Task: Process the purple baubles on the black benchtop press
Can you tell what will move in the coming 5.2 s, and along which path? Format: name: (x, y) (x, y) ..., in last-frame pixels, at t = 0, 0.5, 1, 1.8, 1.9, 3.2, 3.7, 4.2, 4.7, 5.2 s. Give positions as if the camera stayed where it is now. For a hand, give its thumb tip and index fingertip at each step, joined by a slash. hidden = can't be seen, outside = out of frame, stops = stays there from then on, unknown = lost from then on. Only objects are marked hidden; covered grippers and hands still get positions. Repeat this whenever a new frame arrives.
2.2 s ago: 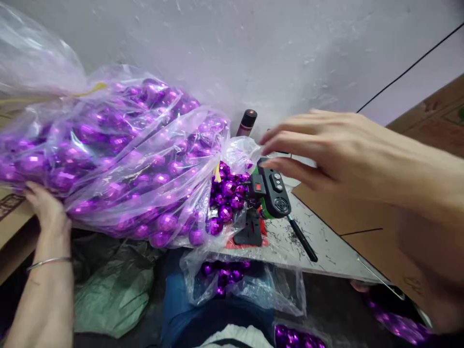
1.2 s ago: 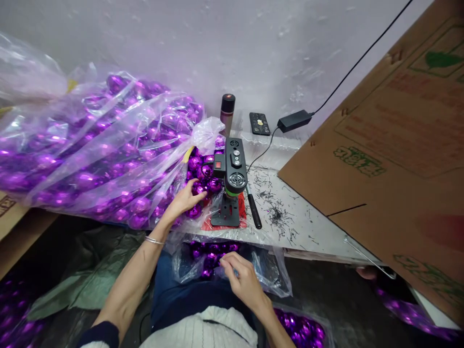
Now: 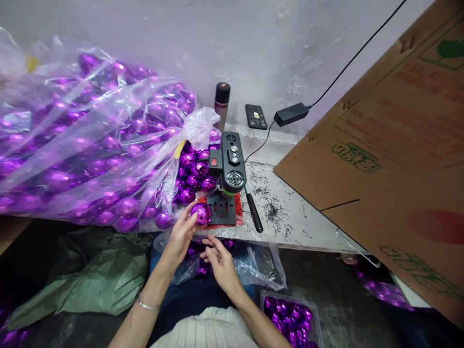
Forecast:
shiny purple bauble: (201, 214) (214, 200) (218, 202) (222, 204) (223, 204) (223, 204) (217, 224) hidden hidden hidden
shiny purple bauble: hidden hidden hidden hidden hidden (208, 186) (208, 186) (198, 196) (208, 201) (218, 201)
left hand: (197, 211)/(197, 201) (218, 202)/(211, 193) (223, 208)/(216, 193) (227, 208)/(221, 195) (227, 208)/(221, 195) (228, 208)/(221, 194) (207, 222)/(198, 198) (203, 201)/(196, 186) (208, 199)/(204, 191) (220, 205)/(213, 194)

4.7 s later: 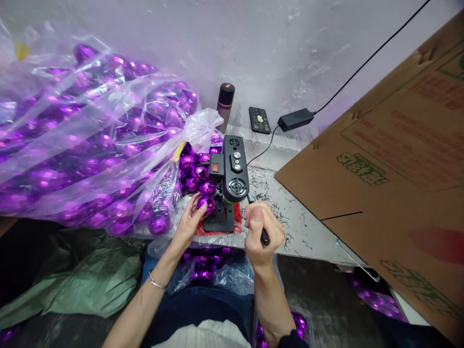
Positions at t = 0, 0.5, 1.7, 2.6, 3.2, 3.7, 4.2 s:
black press lever handle: (262, 231) (259, 233) (247, 237) (264, 224) (258, 231) (263, 229) (262, 228)
shiny purple bauble: (207, 205) (216, 206) (222, 209) (218, 215) hidden hidden hidden
shiny purple bauble: (207, 189) (207, 189) (207, 189) (207, 189) (210, 188) (210, 200) (213, 205)
left hand: (206, 204)/(203, 194) (219, 210)/(212, 198) (225, 215)/(218, 200) (221, 225)/(212, 207) (213, 194)/(211, 182) (215, 207)/(209, 192) (214, 208)/(209, 198)
right hand: (252, 211)/(244, 230) (252, 213)/(242, 230) (245, 232)/(235, 236) (255, 210)/(246, 229) (252, 217)/(242, 234) (254, 212)/(244, 229) (254, 211)/(244, 230)

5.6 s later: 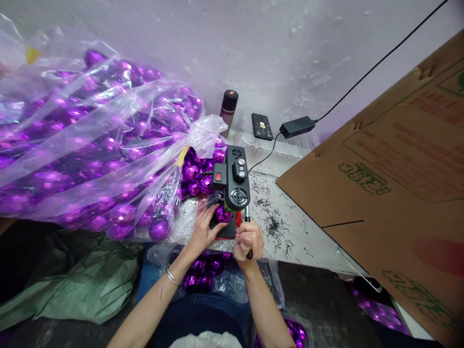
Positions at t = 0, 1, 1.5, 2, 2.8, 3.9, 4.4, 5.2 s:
black press lever handle: (248, 243) (261, 241) (259, 242) (260, 242) (266, 239) (250, 244) (248, 243) (259, 243)
shiny purple bauble: (223, 214) (213, 248) hidden hidden hidden hidden hidden hidden
shiny purple bauble: hidden (209, 190) (211, 195) (217, 215) (213, 210) (222, 213) (223, 213) (217, 231)
left hand: (225, 222)/(220, 206) (210, 228)/(204, 207) (209, 202)/(210, 186) (222, 220)/(214, 205) (210, 213)/(208, 202) (227, 221)/(220, 204) (226, 220)/(221, 204) (221, 241)/(211, 215)
right hand: (248, 239)/(236, 242) (255, 224)/(244, 241) (254, 225)/(243, 241) (253, 225)/(242, 240) (258, 217)/(247, 236) (248, 234)/(237, 242) (249, 238)/(237, 241) (255, 226)/(245, 242)

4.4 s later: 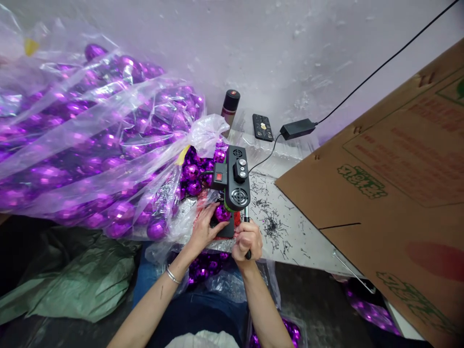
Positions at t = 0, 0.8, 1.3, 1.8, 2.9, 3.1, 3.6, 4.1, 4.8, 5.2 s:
black press lever handle: (247, 244) (259, 244) (255, 244) (264, 239) (249, 245) (251, 245) (247, 245) (245, 243) (257, 243) (255, 244)
shiny purple bauble: (222, 213) (216, 231) (203, 286) stops
shiny purple bauble: hidden (194, 191) (197, 189) (210, 216) (223, 214) (223, 214) (223, 214) (223, 213) (217, 267) hidden
left hand: (225, 220)/(220, 204) (219, 241)/(210, 215) (201, 192)/(200, 178) (213, 216)/(208, 202) (226, 220)/(220, 204) (226, 221)/(220, 204) (226, 222)/(221, 205) (226, 220)/(221, 205) (205, 221)/(204, 203) (204, 184)/(197, 185)
right hand: (248, 239)/(236, 242) (255, 226)/(244, 242) (252, 229)/(241, 244) (257, 219)/(247, 237) (248, 235)/(236, 243) (249, 235)/(237, 243) (247, 240)/(234, 242) (245, 239)/(233, 243) (254, 228)/(242, 243) (251, 228)/(240, 242)

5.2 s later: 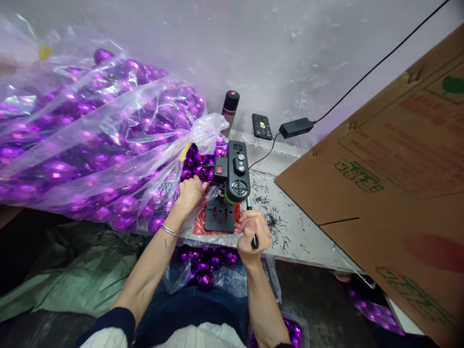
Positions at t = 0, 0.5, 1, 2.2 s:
shiny purple bauble: (197, 184) (213, 207) (219, 205) (221, 208)
left hand: (205, 181)/(197, 182) (214, 208)/(209, 198) (222, 211)/(216, 197) (225, 215)/(219, 198)

